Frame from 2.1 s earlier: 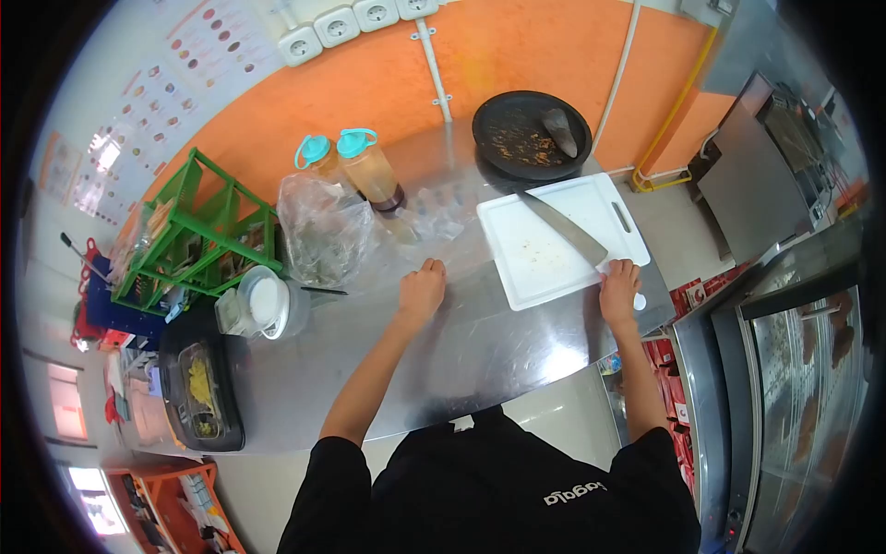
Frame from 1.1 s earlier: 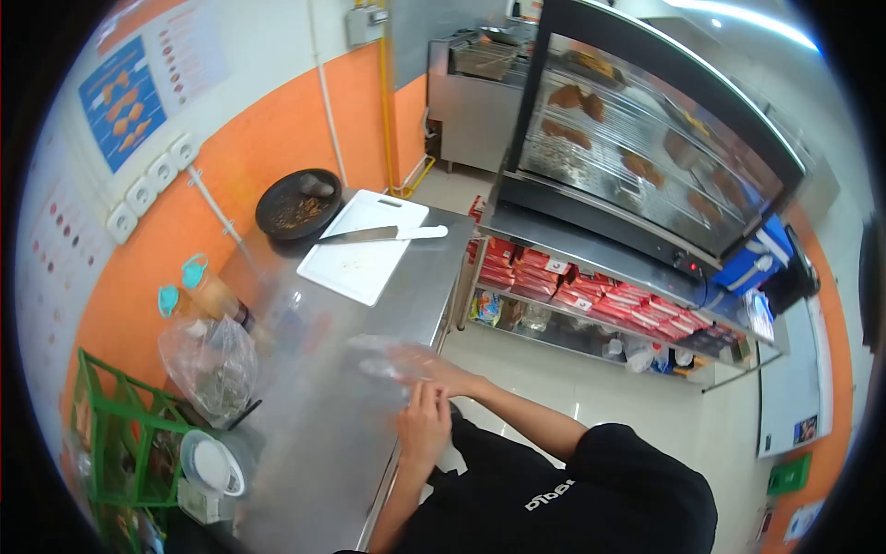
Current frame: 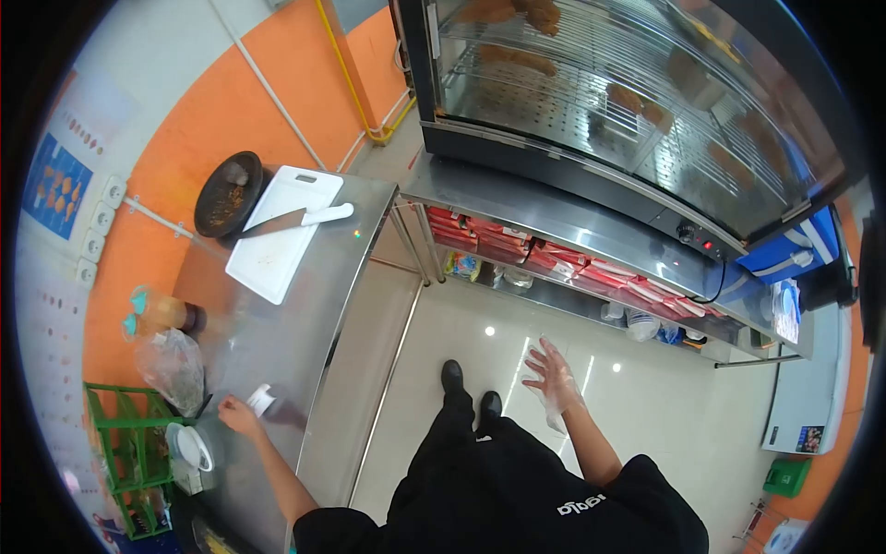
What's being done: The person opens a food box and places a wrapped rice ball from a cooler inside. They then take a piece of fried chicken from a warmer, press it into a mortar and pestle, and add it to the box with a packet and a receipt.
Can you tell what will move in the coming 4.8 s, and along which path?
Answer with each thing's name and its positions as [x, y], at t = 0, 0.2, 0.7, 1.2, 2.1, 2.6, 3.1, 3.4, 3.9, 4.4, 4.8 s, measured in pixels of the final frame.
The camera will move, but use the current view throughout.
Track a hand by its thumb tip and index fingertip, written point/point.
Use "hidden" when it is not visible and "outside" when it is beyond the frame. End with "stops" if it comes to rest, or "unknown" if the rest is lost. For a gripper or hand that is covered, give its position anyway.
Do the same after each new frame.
red cardboard food box: hidden hidden hidden hidden [399, 291] [215, 426] [229, 409] [219, 404] [211, 411] [207, 414] [202, 415]
left hand: [226, 392]/[226, 394] [224, 376]/[214, 379] [464, 240]/[460, 239] [473, 237]/[469, 228] [438, 360]/[393, 333] [302, 402]/[264, 398] [313, 375]/[290, 358] [302, 376]/[276, 361] [312, 375]/[277, 352] [274, 385]/[265, 368] [222, 386]/[222, 380]
right hand: [552, 342]/[542, 335] [552, 325]/[547, 322] [556, 257]/[552, 262] [544, 270]/[544, 262] [492, 303]/[476, 300] [334, 323]/[336, 310] [312, 329]/[314, 315] [322, 369]/[321, 360] [313, 367]/[296, 360] [301, 367]/[302, 362] [317, 374]/[315, 372]

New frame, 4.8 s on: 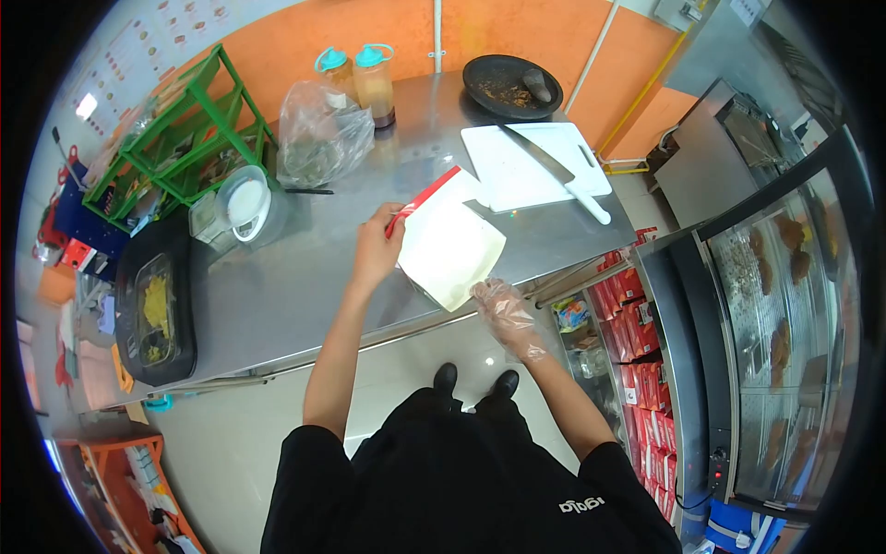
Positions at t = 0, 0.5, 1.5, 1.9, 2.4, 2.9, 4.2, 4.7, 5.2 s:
red cardboard food box: [446, 242] [520, 318] hidden hidden hidden [289, 256] stops
blue cooler lid: hidden hidden [777, 534] [777, 534] hidden [788, 501] hidden hidden hidden
left hand: [401, 213]/[403, 208] [464, 362]/[473, 354] [563, 319]/[561, 292] [670, 553]/outside unknown
right hand: [478, 295]/[478, 292] [491, 285]/[488, 269] [595, 471]/[640, 461] outside outside outside [741, 502]/[741, 484] [734, 516]/[728, 514] [747, 518]/[742, 510]

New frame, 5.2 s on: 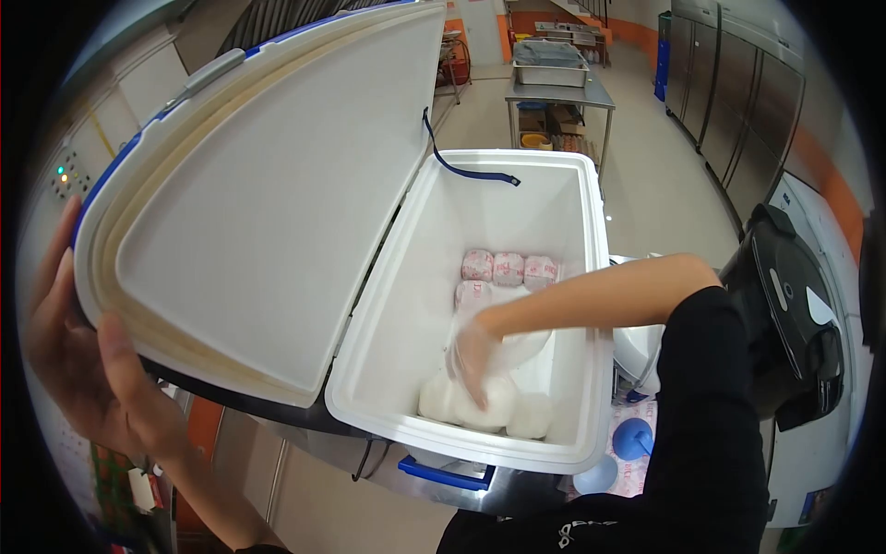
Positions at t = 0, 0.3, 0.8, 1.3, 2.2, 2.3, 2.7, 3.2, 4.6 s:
white wrapped rice ball: [485, 399] [478, 342] hidden hidden outside outside [215, 550] [148, 492] hidden
blue cooler lid: [263, 215] [287, 215] [431, 333] [381, 450] [288, 444] stops
sliding glass warmer door: [184, 303] [184, 303] [184, 303] [184, 303] [184, 303] [184, 303] [184, 303] [184, 303] [157, 314]
left hand: [95, 314]/[68, 237] [119, 299]/[73, 252] [613, 478]/[651, 455] outside outside outside [207, 548]/[214, 546] [143, 486]/[146, 490] [149, 337]/[145, 321]
right hand: [492, 395]/[468, 397] [499, 358]/[456, 315] [703, 299]/[714, 235] [624, 477]/[649, 398] [304, 513]/[304, 506] [324, 514]/[324, 508] [265, 499]/[271, 495] [236, 483]/[243, 482] [259, 466]/[267, 467]

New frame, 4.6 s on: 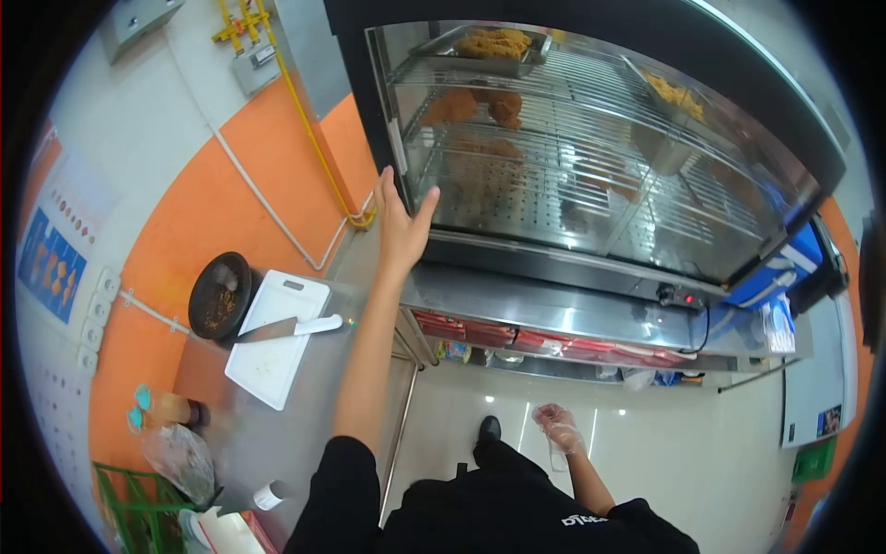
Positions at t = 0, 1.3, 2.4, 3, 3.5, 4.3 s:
sliding glass warmer door: [498, 145] [635, 158] stops
pointed fried chicken piece: [450, 108] [450, 108] [444, 111] [446, 104] [451, 177] [431, 233]
left hand: [434, 190]/[390, 164] [435, 331]/[433, 306] [369, 330]/[367, 315] [379, 325]/[380, 307] [436, 323]/[432, 307] [362, 401]/[357, 386]
right hand: [533, 412]/[537, 411] [505, 222]/[509, 202] [431, 120]/[468, 104] [433, 111]/[467, 98] [481, 160]/[452, 170] [447, 217]/[421, 216]

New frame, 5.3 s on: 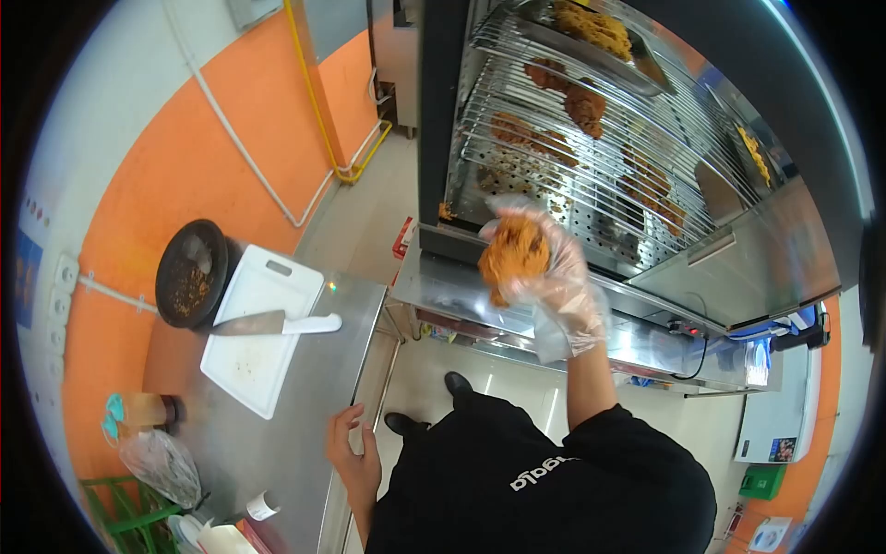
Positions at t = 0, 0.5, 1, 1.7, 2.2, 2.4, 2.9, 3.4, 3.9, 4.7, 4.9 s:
pointed fried chicken piece: [515, 253] [564, 160] [528, 79] [501, 89] stops
small dark fried chicken piece: [584, 107] [584, 107] [584, 107] [584, 97] [606, 119] [612, 111] [621, 103] hidden hidden hidden hidden
large fried chicken piece: [548, 73] [548, 73] [548, 73] [548, 73] [548, 73] [548, 73] [544, 72] [547, 73] [583, 124] [595, 126] [578, 107]
left hand: [364, 421]/[361, 406] [404, 400]/[403, 383] [387, 403]/[386, 387] [372, 409]/[371, 393] [358, 423]/[354, 410] [358, 423]/[356, 410] [351, 437]/[348, 425] [345, 440]/[340, 426] [352, 428]/[348, 415] [358, 417]/[356, 402] [359, 417]/[355, 402]
right hand: [501, 282]/[504, 206] [588, 156]/[597, 145] [515, 79]/[547, 76] [567, 101]/[602, 101] [620, 104]/[601, 107] [613, 93]/[606, 95] [536, 77]/[549, 56] [545, 79]/[554, 72] [584, 124]/[587, 112] [593, 117]/[602, 105] [567, 112]/[595, 102]

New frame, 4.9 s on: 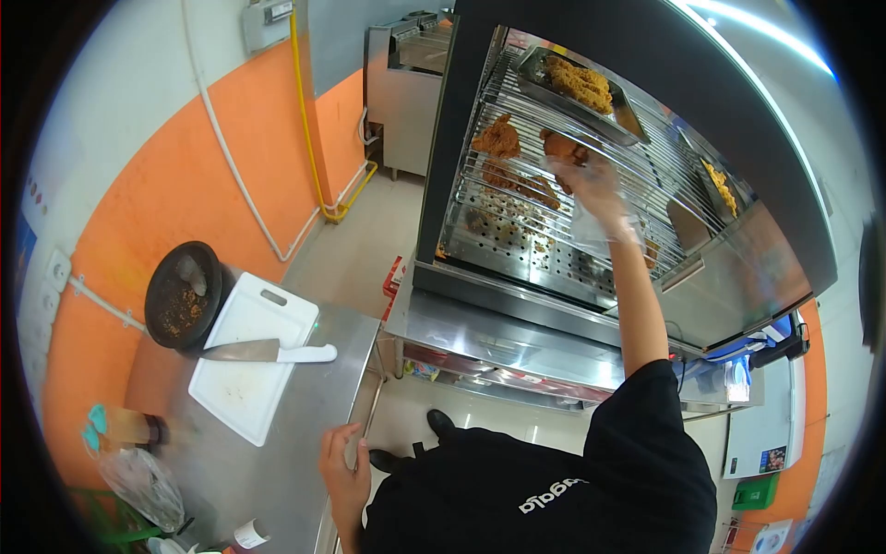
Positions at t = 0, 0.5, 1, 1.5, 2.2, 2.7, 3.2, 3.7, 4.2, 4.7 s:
large fried chicken piece: [565, 157] [512, 193] [443, 243] [365, 303] [163, 335] [164, 310] [170, 320] stops
white paper receipt: [251, 533] [251, 533] [251, 533] [251, 533] [263, 526] [227, 499] [220, 492] [215, 507] [221, 523] [212, 496]

